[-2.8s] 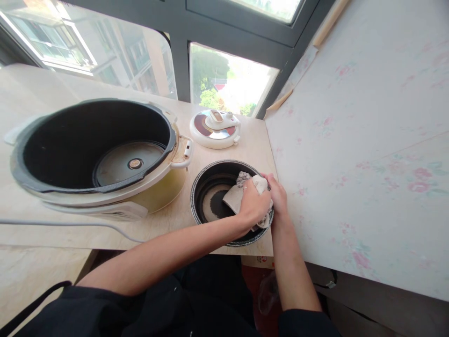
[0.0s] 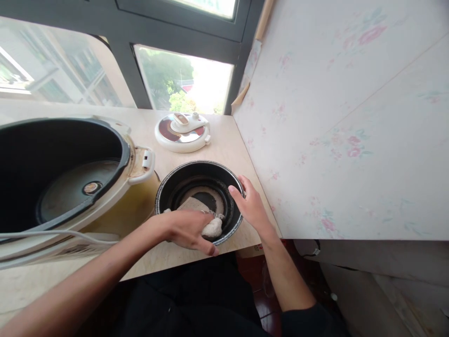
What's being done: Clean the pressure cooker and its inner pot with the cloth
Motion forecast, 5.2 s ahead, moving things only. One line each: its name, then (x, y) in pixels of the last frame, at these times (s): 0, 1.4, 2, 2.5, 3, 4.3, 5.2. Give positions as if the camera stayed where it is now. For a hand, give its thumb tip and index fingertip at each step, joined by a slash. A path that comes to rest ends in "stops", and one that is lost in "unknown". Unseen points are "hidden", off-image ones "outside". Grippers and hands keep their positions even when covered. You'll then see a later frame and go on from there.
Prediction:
beige patterned cloth: (207, 221) (207, 228) (213, 208) (207, 222) (204, 210) (201, 181) (245, 188)
black and gold inner pot: (201, 202) (207, 209) (205, 196) (212, 206) (214, 204) (175, 231) (175, 231)
left hand: (218, 254)/(211, 229) (224, 266)/(217, 243) (253, 222)/(232, 217) (226, 263)/(214, 237) (201, 217)/(201, 210) (202, 197)/(199, 179) (221, 242)/(211, 201)
right hand: (231, 186)/(236, 174) (229, 177)/(224, 174) (237, 177)/(232, 172) (233, 175)/(231, 169) (230, 176)/(227, 167) (202, 223)/(219, 166) (243, 188)/(251, 174)

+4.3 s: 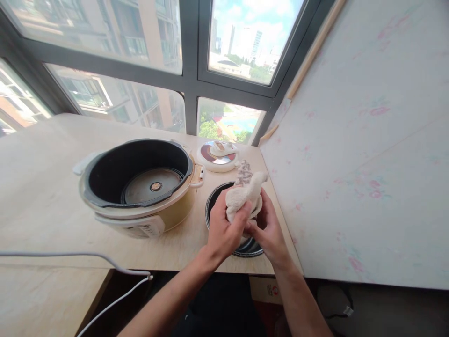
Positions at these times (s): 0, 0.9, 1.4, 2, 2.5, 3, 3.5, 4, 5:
beige patterned cloth: (245, 193) (272, 208) (298, 221) (274, 235) (276, 205) (281, 212) (270, 231) (275, 223) (286, 213)
black and gold inner pot: (232, 220) (232, 220) (241, 218) (246, 210) (247, 212) (247, 216) (234, 214) (243, 222) (250, 218)
left hand: (248, 202)/(243, 191) (253, 245)/(246, 211) (248, 257)/(246, 257) (247, 208)/(236, 219) (242, 205)/(233, 217) (234, 218)/(243, 212) (259, 220)/(240, 226) (233, 199)/(224, 228) (266, 199)/(249, 207)
right hand: (244, 222)/(255, 185) (272, 207)/(278, 197) (307, 220)/(312, 212) (268, 239)/(291, 218) (273, 196)/(276, 186) (280, 202)/(278, 198) (268, 224)/(280, 214) (275, 218)/(283, 208) (287, 204)/(290, 199)

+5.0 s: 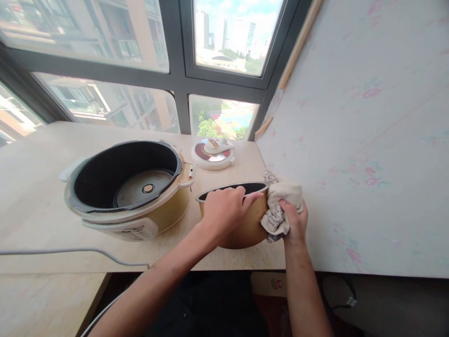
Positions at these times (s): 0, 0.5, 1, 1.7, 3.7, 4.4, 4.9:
beige patterned cloth: (280, 207) (274, 209) (275, 193) (280, 210) (283, 218) (290, 253) (273, 201)
black and gold inner pot: (237, 215) (235, 211) (240, 214) (237, 214) (238, 225) (236, 219) (234, 224)
left hand: (257, 195)/(241, 204) (222, 185)/(204, 205) (200, 198)/(204, 216) (257, 209)/(247, 218) (211, 210)/(211, 222) (237, 243)/(228, 246) (237, 266)/(225, 261)
right hand: (280, 198)/(283, 193) (273, 203)/(278, 194) (275, 185)/(271, 192) (282, 204)/(285, 197) (286, 210)/(283, 211) (295, 244)/(302, 239) (271, 207)/(272, 197)

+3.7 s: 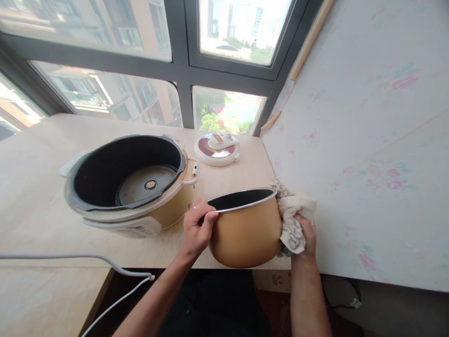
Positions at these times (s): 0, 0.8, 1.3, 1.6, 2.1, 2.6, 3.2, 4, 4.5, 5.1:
beige patterned cloth: (293, 221) (300, 255) (281, 200) (285, 214) (270, 212) stops
black and gold inner pot: (244, 227) (242, 220) (239, 225) (238, 222) (236, 223) (237, 224) (228, 192) (12, 129) (93, 157) (133, 173)
left hand: (216, 210)/(216, 222) (243, 245)/(233, 247) (243, 269)/(230, 263) (241, 267)/(230, 261) (221, 263)/(214, 230) (197, 233)/(198, 208) (85, 184)/(151, 136) unknown
right hand: (294, 211)/(291, 211) (303, 247)/(310, 241) (277, 206)/(278, 196) (261, 207)/(255, 196) (277, 206)/(276, 192) (268, 202)/(265, 193) (305, 155)/(300, 143) (114, 98)/(140, 88) (143, 133)/(160, 123) (162, 165)/(172, 144)

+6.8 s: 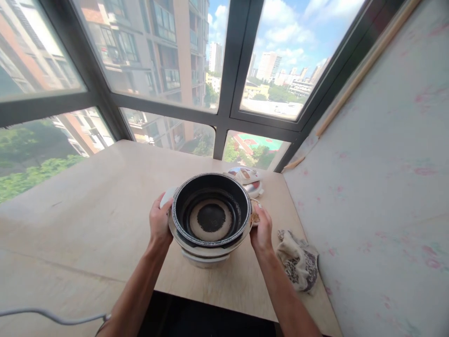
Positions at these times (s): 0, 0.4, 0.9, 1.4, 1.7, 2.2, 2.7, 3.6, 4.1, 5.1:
beige patterned cloth: (298, 260) (298, 260) (298, 260) (298, 260) (292, 251) (286, 249) (292, 275) (216, 300) (190, 247) (208, 261)
black and gold inner pot: (211, 210) (233, 215) stops
white and gold pressure cooker body: (210, 222) (231, 227) (231, 226) (234, 229) stops
left hand: (174, 198)/(170, 191) (196, 201)/(189, 194) (195, 202)/(191, 197) unknown
right hand: (254, 205)/(251, 205) (274, 214)/(269, 213) (282, 219)/(272, 215) (306, 257)/(308, 248) (281, 252)/(294, 240) (284, 256)/(288, 243) (287, 275)/(293, 263) outside/(257, 294) (287, 246)/(294, 232) (272, 216)/(275, 210)

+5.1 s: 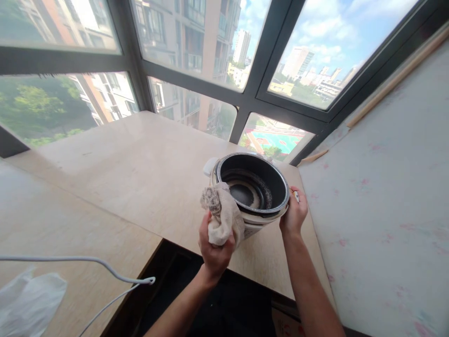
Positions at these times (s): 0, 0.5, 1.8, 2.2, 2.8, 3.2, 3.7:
beige patterned cloth: (222, 214) (262, 234) (269, 218) (276, 235) (231, 226) (194, 166) (215, 159)
left hand: (229, 228)/(208, 212) (268, 258)/(284, 255) (285, 226)/(290, 223) (274, 254)/(281, 254) (214, 225)/(217, 224) (179, 163)/(176, 159) (222, 152)/(220, 142)

